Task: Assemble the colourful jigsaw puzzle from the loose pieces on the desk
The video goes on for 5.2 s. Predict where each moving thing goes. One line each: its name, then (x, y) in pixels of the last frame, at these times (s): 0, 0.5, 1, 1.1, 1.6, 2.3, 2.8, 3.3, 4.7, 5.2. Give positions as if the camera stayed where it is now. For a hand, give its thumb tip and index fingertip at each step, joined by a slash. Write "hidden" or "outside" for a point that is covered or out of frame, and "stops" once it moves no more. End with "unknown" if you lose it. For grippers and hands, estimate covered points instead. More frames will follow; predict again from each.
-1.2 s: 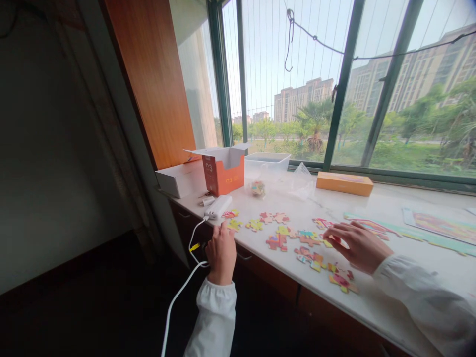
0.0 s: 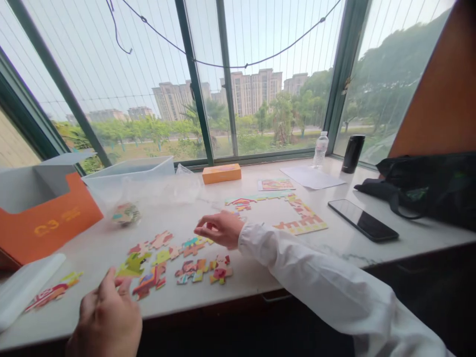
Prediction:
yellow-green puzzle piece: hidden (189, 244) (186, 249) (188, 252) (190, 254) (76, 309) (62, 321) (53, 328) stops
right hand: (195, 233)/(198, 234) (193, 237)/(195, 237) (194, 245)/(194, 242) (194, 245)/(194, 242) (195, 247)/(195, 243) (195, 252)/(196, 250) (195, 251)/(198, 251) (197, 249)/(200, 249) (219, 239)/(219, 227) (223, 241)/(222, 229)

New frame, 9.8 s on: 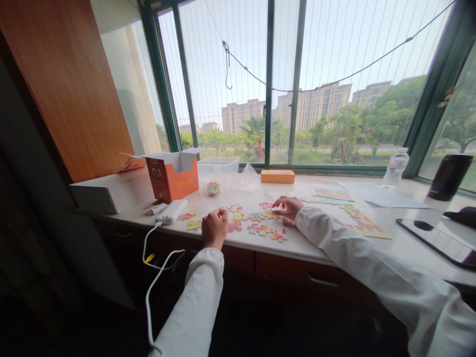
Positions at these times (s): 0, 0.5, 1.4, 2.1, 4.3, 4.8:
left hand: (223, 209)/(225, 217) (223, 209)/(226, 217) (223, 208)/(225, 216) (223, 209)/(224, 217) (214, 216)/(221, 213) (210, 215)/(219, 217)
right hand: (275, 212)/(273, 208) (285, 204)/(276, 203) (316, 186)/(310, 181) (299, 191)/(301, 187) unknown

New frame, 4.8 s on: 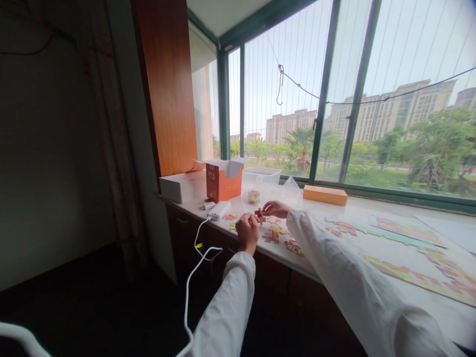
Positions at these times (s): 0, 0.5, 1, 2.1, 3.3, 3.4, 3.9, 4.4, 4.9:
pink-red puzzle piece: (260, 214) (315, 218) (361, 224) (345, 228) (340, 237) (343, 239) (344, 244) (344, 246) (260, 213)
left hand: (252, 219)/(259, 223) (254, 219)/(260, 223) (253, 217)/(258, 221) (353, 242)/(336, 230) (336, 251)/(335, 231) (338, 253)/(335, 232) (350, 257)/(332, 235) (345, 256)/(329, 236) (261, 215)/(254, 210)
right hand: (261, 215)/(264, 212) (319, 217)/(316, 213) (372, 224)/(363, 219) (361, 233)/(360, 228) (353, 247)/(340, 225) (353, 248)/(340, 229) (353, 254)/(343, 235) (353, 255)/(343, 234) (348, 251)/(338, 243)

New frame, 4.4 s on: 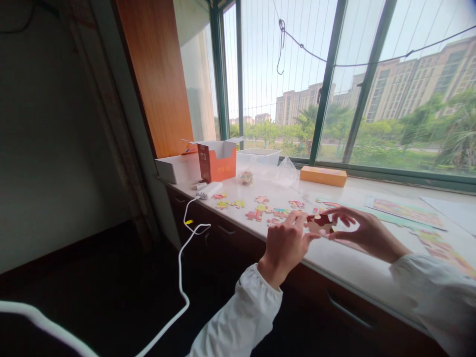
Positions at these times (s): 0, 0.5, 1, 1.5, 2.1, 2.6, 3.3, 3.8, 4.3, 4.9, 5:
pink-red puzzle piece: (320, 225) (245, 193) (248, 195) hidden hidden hidden hidden hidden hidden hidden hidden
left hand: (317, 235)/(306, 215) (246, 195)/(241, 190) (242, 195)/(242, 195) (247, 196)/(251, 196) stops
right hand: (327, 234)/(322, 214) (322, 230)/(316, 223) (323, 228)/(318, 223) (297, 211)/(297, 211) (263, 203)/(266, 200) (262, 204)/(264, 201) (263, 201)/(261, 191) (268, 196)/(270, 191) (269, 195)/(273, 191) (323, 203)/(324, 203) (324, 204)/(324, 204)

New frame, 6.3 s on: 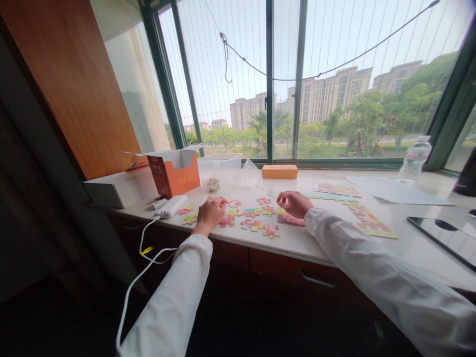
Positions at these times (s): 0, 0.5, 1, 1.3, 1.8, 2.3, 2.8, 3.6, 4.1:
yellow and pink puzzle piece: (234, 211) (232, 211) (231, 208) (231, 207) (230, 207) (230, 208) (226, 204) stops
left hand: (222, 204)/(226, 202) (237, 214)/(233, 207) (235, 213)/(232, 202) (234, 213)/(233, 204) (233, 213)/(231, 204) (234, 213)/(230, 205) (230, 207)/(229, 202) stops

